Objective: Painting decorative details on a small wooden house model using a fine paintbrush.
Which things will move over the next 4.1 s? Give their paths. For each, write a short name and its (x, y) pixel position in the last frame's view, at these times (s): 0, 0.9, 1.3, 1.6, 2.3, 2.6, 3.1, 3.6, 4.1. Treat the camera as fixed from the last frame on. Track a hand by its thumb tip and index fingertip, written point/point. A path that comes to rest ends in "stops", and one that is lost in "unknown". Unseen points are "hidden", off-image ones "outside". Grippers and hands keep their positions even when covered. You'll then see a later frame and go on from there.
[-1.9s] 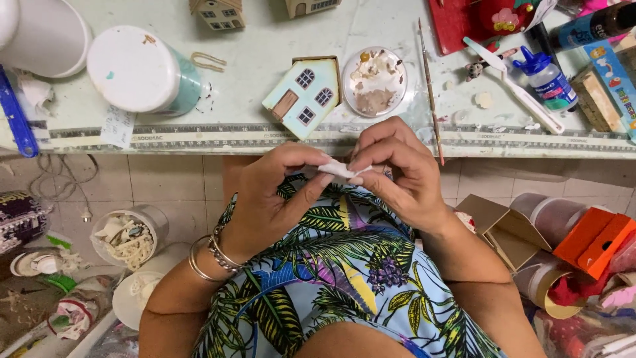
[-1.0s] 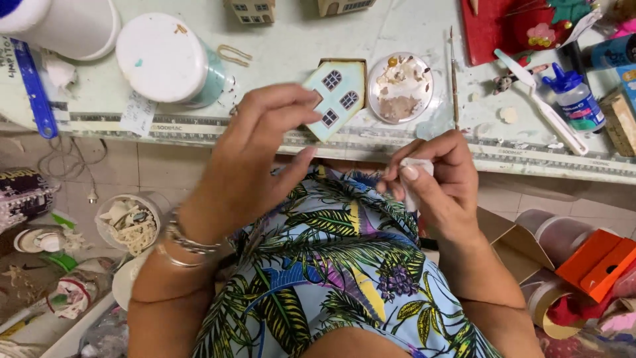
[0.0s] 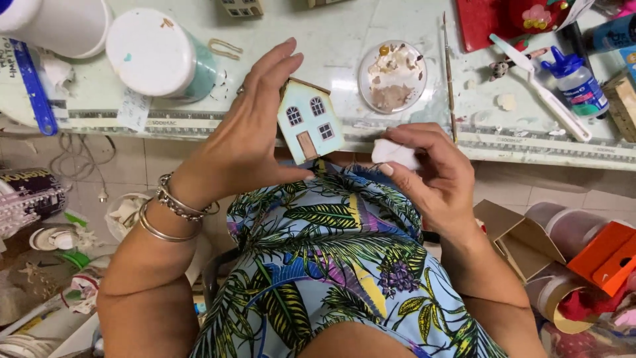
light blue wooden house model: (309, 119) (328, 118) (332, 118) (336, 119) (339, 117) stops
white tissue wipe: (396, 154) (353, 141) (364, 152) (366, 150) (368, 149) (377, 154) (368, 154) stops
left hand: (315, 179)/(300, 62) (343, 135)/(308, 81) (345, 134)/(323, 89) (343, 129)/(328, 91) (350, 135)/(332, 92) (356, 139)/(330, 92) (355, 140)/(333, 93) (356, 141)/(331, 93) (354, 136)/(334, 92)
right hand: (385, 167)/(392, 136) (358, 144)/(359, 133) (354, 138)/(360, 134) (352, 136)/(359, 134) (352, 133)/(359, 133) (364, 140)/(371, 140) (353, 138)/(364, 139) stops

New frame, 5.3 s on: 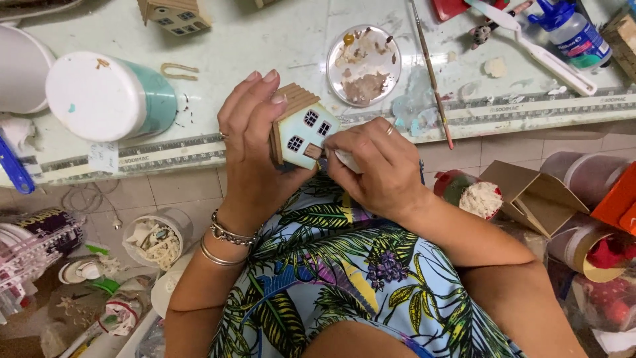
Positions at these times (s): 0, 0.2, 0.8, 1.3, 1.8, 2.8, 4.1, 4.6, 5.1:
light blue wooden house model: (303, 127) (304, 128) (307, 127) (295, 122) (291, 123) (294, 114) stops
white tissue wipe: (344, 159) (345, 158) (348, 155) (358, 160) (400, 161) (517, 75) (542, 85) stops
left hand: (320, 134)/(282, 104) (320, 135)/(285, 104) (323, 137)/(287, 103) (311, 136)/(261, 79) (312, 145)/(258, 74) (284, 155)/(234, 88) (175, 230)/(198, 253) (248, 338)/(202, 288) (262, 333)/(233, 282)
right hand: (328, 146)/(332, 140) (328, 145)/(332, 142) (331, 143)/(339, 142) (337, 149)/(345, 146) (395, 147)/(402, 143) (545, 102)/(542, 104) outside unknown

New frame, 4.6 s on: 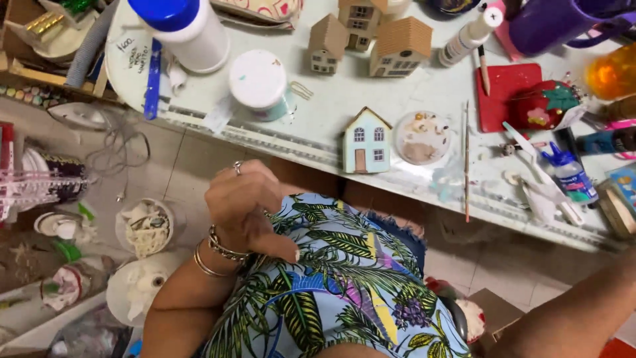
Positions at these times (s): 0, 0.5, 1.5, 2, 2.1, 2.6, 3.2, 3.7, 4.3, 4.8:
small white flip-cap paint bottle: (469, 38) (469, 38) (422, 250) (377, 227) (381, 234) (397, 212) (407, 206) (408, 234) (486, 159) (484, 157)
left hand: (303, 260)/(276, 218) (325, 250)/(307, 218) (347, 268)/(327, 231) (395, 281)/(407, 194) (397, 265)/(399, 197) (409, 227)/(413, 198) (416, 224)/(421, 188) (426, 244)/(434, 217) (423, 207)/(427, 174) (408, 190)/(427, 168)

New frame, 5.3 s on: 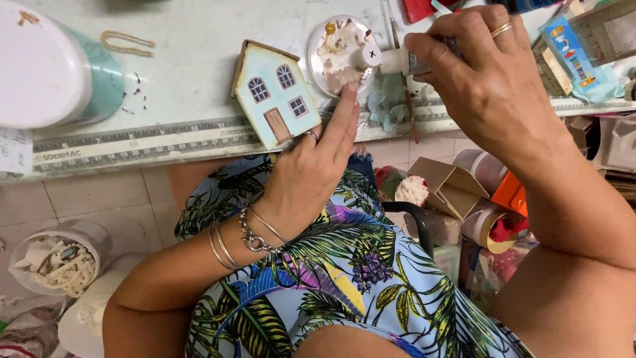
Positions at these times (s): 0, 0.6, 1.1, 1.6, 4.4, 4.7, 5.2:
small white flip-cap paint bottle: (415, 60) (416, 57) (476, 20) outside outside stops
fine paintbrush with pink-tipped handle: (401, 70) (401, 70) (401, 70) (401, 70) hidden (592, 145) (630, 119)
left hand: (317, 137)/(355, 105) (319, 139)/(355, 103) (318, 137)/(357, 104) (349, 149)/(361, 108) (319, 171)/(235, 53) (325, 154)/(259, 36) (312, 137)/(254, 27)
right hand: (419, 56)/(415, 35) (419, 56)/(414, 34) (452, 36)/outside outside (613, 45)/(577, 51) (528, 116)/(526, 117) (520, 94)/(511, 88)

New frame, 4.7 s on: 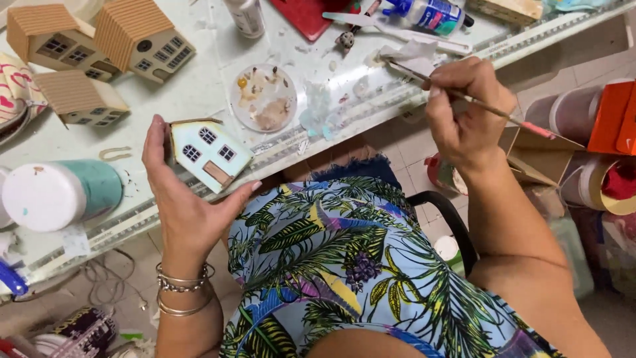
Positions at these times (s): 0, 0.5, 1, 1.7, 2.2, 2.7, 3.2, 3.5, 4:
light blue wooden house model: (209, 154) (211, 151) (242, 156) (215, 151) (202, 150) stops
fine paintbrush with pink-tipped handle: (467, 97) (450, 70) (392, 79) (399, 83) (330, 182) (316, 191) (359, 174) (380, 134) (376, 133)
left hand: (257, 183)/(155, 125) (248, 172)/(159, 118) (273, 186)/(196, 110) (233, 173)/(163, 124) (215, 167)/(147, 128) (212, 165)/(152, 130) (220, 164)/(156, 123) (214, 162)/(159, 128) (213, 162)/(157, 129)
right hand: (441, 80)/(439, 82) (394, 72)/(389, 69) (343, 83)/(346, 82) (348, 83)/(347, 82) (271, 179)/(279, 178) (250, 183)/(271, 180) (298, 157)/(312, 160) (315, 117)/(329, 120) (317, 114)/(326, 116)

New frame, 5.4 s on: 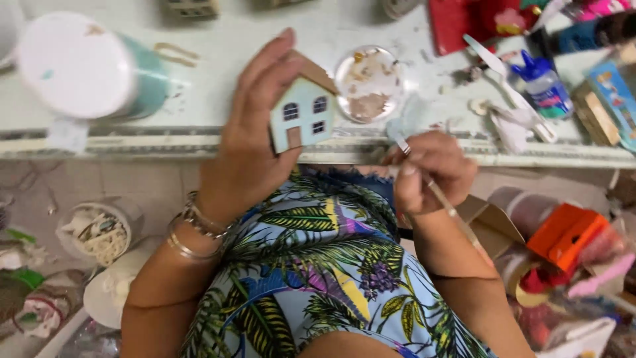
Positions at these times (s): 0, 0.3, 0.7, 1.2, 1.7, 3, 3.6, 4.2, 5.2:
fine paintbrush with pink-tipped handle: (442, 202) (384, 208) (382, 206) (380, 206) (380, 205) (383, 207) (384, 208) (384, 208) (470, 186)
left hand: (309, 125)/(298, 60) (300, 119)/(297, 61) (303, 114)/(300, 58) (301, 118)/(300, 59) (302, 112)/(300, 60) (302, 116)/(301, 60) (299, 122)/(301, 61) (304, 115)/(301, 60) (305, 122)/(303, 54)
right hand: (406, 161)/(406, 163) (344, 172)/(356, 172) (340, 168)/(355, 167) (337, 170)/(354, 166) (336, 168)/(354, 165) (337, 171)/(355, 170) (340, 170)/(355, 172) (335, 178)/(353, 173) (430, 133)/(442, 138)

